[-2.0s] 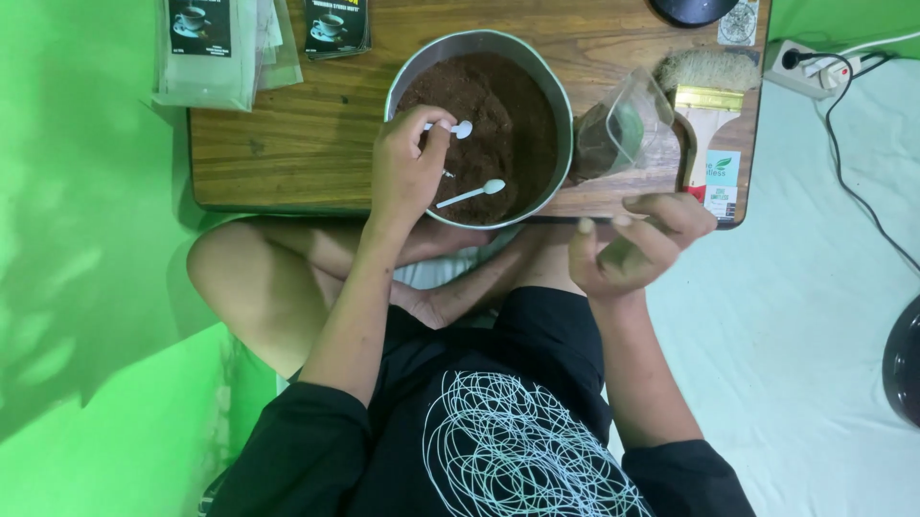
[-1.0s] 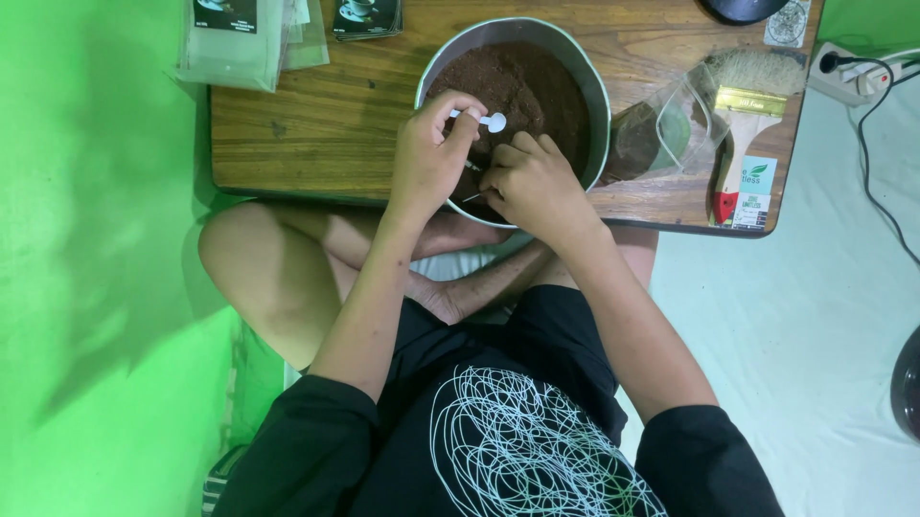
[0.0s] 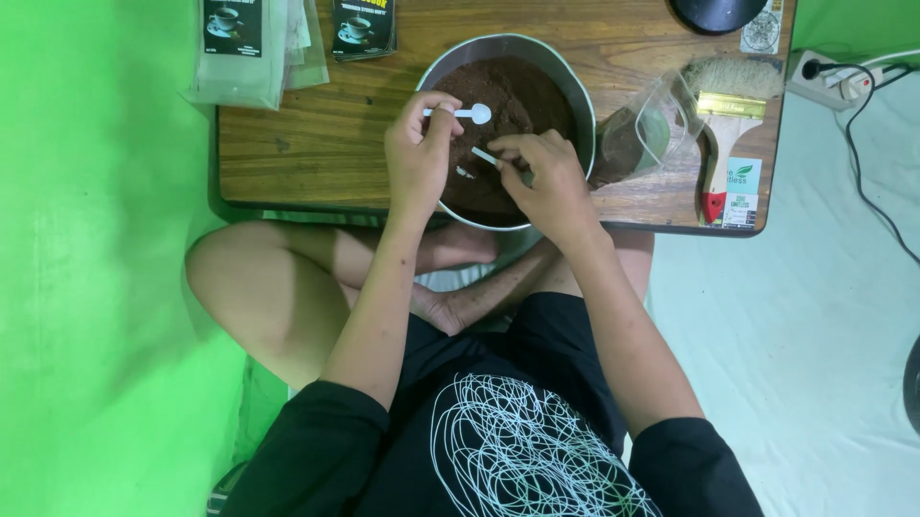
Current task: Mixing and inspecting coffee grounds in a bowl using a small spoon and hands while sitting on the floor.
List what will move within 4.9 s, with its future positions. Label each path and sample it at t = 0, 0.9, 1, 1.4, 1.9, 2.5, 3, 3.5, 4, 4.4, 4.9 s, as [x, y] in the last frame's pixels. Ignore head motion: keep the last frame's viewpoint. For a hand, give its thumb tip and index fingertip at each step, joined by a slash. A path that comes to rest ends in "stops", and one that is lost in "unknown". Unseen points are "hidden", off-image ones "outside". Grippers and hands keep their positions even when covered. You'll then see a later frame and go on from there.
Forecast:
white round measuring scoop: [464, 113] [483, 131] [483, 131] [487, 80] [481, 118] [512, 88] [503, 128] [499, 158] [497, 91] [492, 70] [493, 129]
small white plastic spoon: [490, 159] [502, 153] [503, 153] [518, 93] [528, 145] [534, 117] [533, 139] [529, 163] [532, 104] [528, 102] [533, 148]
left hand: [447, 112]/[459, 106] [483, 129]/[487, 127] [483, 129]/[486, 124] [484, 79]/[487, 78] [478, 115]/[485, 118] [512, 109]/[512, 109] [503, 128]/[492, 137] [496, 148]/[488, 166] [492, 92]/[495, 96] [491, 93]/[494, 83] [486, 126]/[487, 137]
right hand: [504, 169]/[493, 145] [511, 155]/[500, 142] [510, 155]/[499, 142] [521, 112]/[513, 83] [528, 147]/[516, 133] [539, 124]/[529, 107] [534, 146]/[527, 137] [530, 165]/[527, 161] [536, 113]/[528, 91] [538, 109]/[528, 83] [540, 155]/[529, 136]

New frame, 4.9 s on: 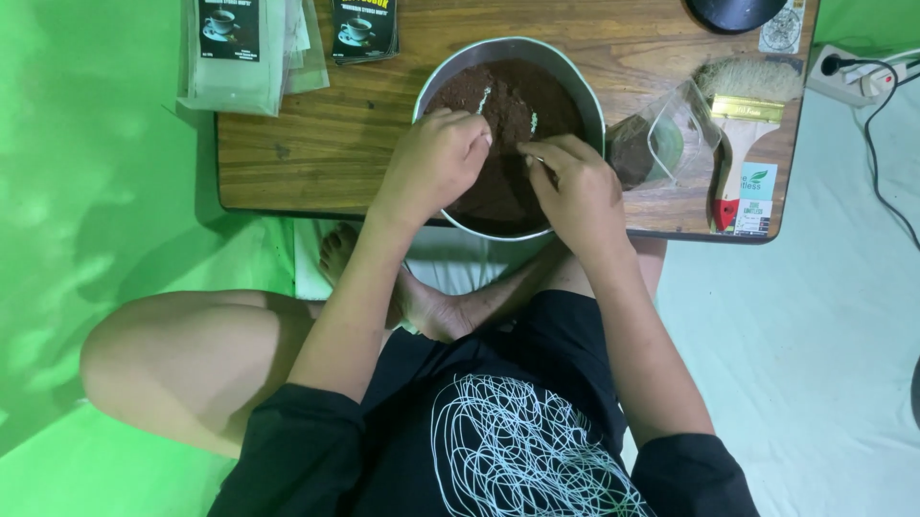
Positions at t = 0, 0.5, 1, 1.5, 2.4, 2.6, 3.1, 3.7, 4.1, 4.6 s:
white round measuring scoop: [487, 139] [493, 98] [495, 140] [497, 161] [506, 104] [504, 104] [498, 104] [501, 114] [496, 116] [494, 133]
small white plastic spoon: [529, 159] [511, 123] [530, 150] [526, 169] [519, 109] [523, 118] [522, 110] [528, 142] [531, 158] [541, 151]
left hand: [480, 137]/[481, 148] [492, 117]/[497, 107] [489, 138]/[484, 149] [498, 155]/[492, 178] [503, 104]/[509, 100] [493, 97]/[494, 99] [497, 106]/[493, 110] [497, 129]/[497, 134] [491, 145]/[482, 156] [496, 124]/[502, 133]
right hand: [536, 166]/[525, 146] [521, 128]/[512, 112] [539, 158]/[530, 145] [530, 170]/[532, 167] [527, 122]/[520, 104] [533, 126]/[524, 108] [530, 117]/[522, 106] [532, 143]/[528, 136] [531, 168]/[535, 165] [548, 157]/[533, 147]

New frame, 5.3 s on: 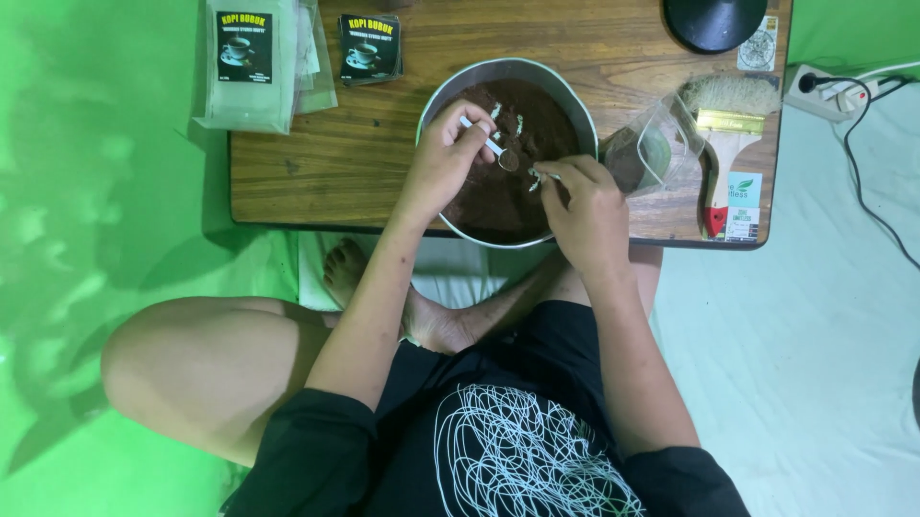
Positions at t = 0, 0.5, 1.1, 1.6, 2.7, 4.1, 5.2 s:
white round measuring scoop: [490, 144] [485, 128] [541, 111] [642, 166] [481, 160] [479, 142] [486, 143]
small white plastic spoon: [542, 174] [514, 218] [517, 223] [517, 223] [517, 223] [517, 223] [495, 214]
clear plastic pouch with coffee grounds: [651, 149] [651, 149] [645, 164] [636, 171] [632, 161] [641, 169] [641, 169]
left hand: [485, 130]/[497, 130] [479, 118]/[489, 117] [521, 94]/[534, 91] [646, 157]/[648, 164] [478, 156]/[490, 159] [477, 141]/[480, 139] [482, 144]/[484, 146]
right hand: [549, 183]/[538, 176] [515, 247]/[518, 217] [596, 181]/[697, 94] [581, 173]/[644, 121] [586, 176]/[661, 108] [684, 232]/[726, 211] [501, 218]/[505, 210]

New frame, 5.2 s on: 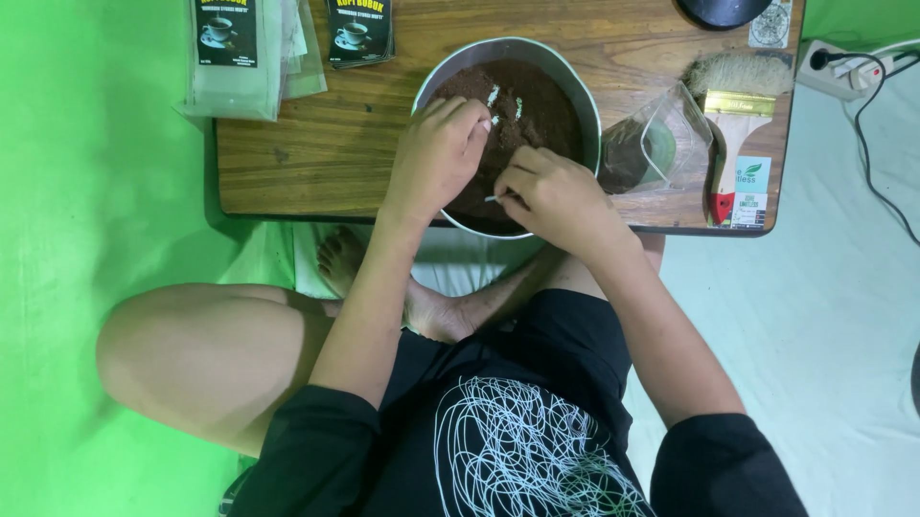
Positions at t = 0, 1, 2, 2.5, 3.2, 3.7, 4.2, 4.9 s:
white round measuring scoop: [489, 124] [492, 126] [509, 124] [479, 143] [479, 145] [494, 129] [495, 109] [494, 146]
small white plastic spoon: [497, 198] [519, 144] [519, 146] [519, 172] [527, 160] [520, 133] [518, 108] [524, 160]
left hand: [484, 125]/[486, 126] [484, 127]/[480, 132] [494, 124]/[494, 128] [476, 142]/[466, 155] [478, 144]/[468, 158] [492, 142]/[487, 156] [488, 106]/[485, 119] [491, 146]/[478, 155]
right hand: [504, 202]/[508, 194] [526, 159]/[519, 134] [526, 163]/[514, 142] [521, 175]/[514, 164] [530, 173]/[531, 164] [528, 144]/[523, 134] [521, 116]/[510, 103] [531, 169]/[531, 163]

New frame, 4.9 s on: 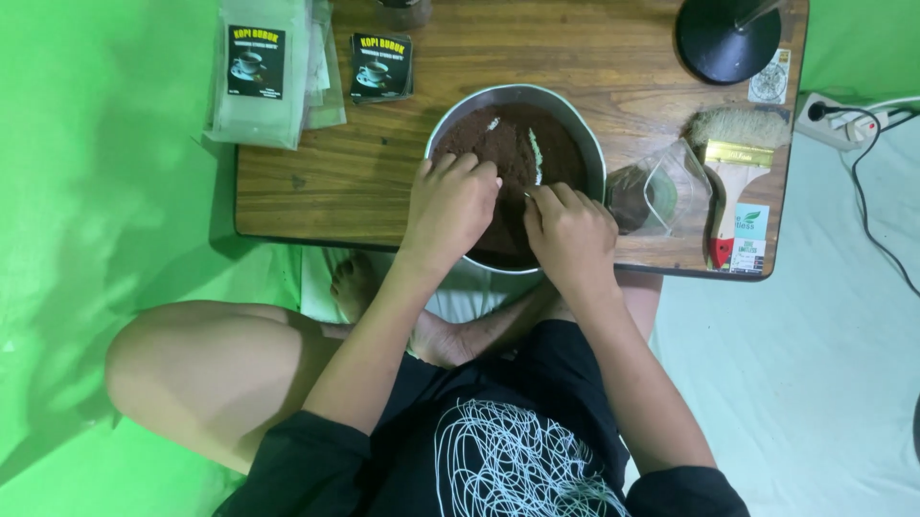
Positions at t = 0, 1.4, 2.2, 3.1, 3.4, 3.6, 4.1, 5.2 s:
white round measuring scoop: [499, 181] hidden [505, 200] [506, 168] [506, 164] [495, 135] [504, 143] [504, 184]
small white plastic spoon: [528, 195] [527, 148] [531, 205] [523, 183] stops
left hand: [497, 181]/[483, 188] [499, 144]/[492, 148] [494, 196]/[493, 211] [502, 168]/[493, 175] [504, 164]/[498, 164] [503, 155]/[504, 146] [507, 161]/[509, 143] [498, 180]/[496, 196]
right hand: [534, 203]/[535, 198] [533, 156]/[528, 147] [532, 216]/[528, 207] [520, 184]/[516, 179] [527, 184]/[522, 177] [536, 178]/[529, 171] [536, 178]/[528, 166] [526, 192]/[530, 191]

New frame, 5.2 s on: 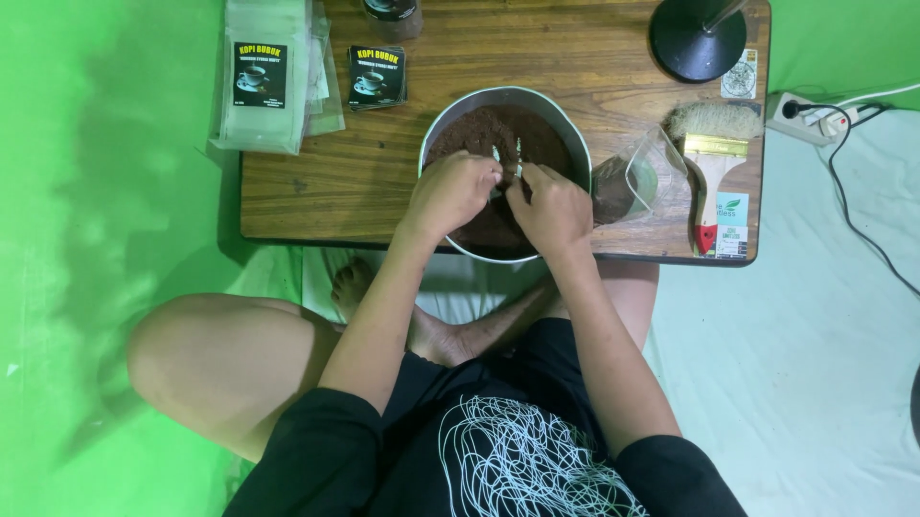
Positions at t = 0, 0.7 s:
white round measuring scoop: [496, 177] [496, 208]
left hand: [490, 173]/[489, 189] [507, 192]/[497, 215]
right hand: [518, 185]/[522, 184] [530, 164]/[522, 159]

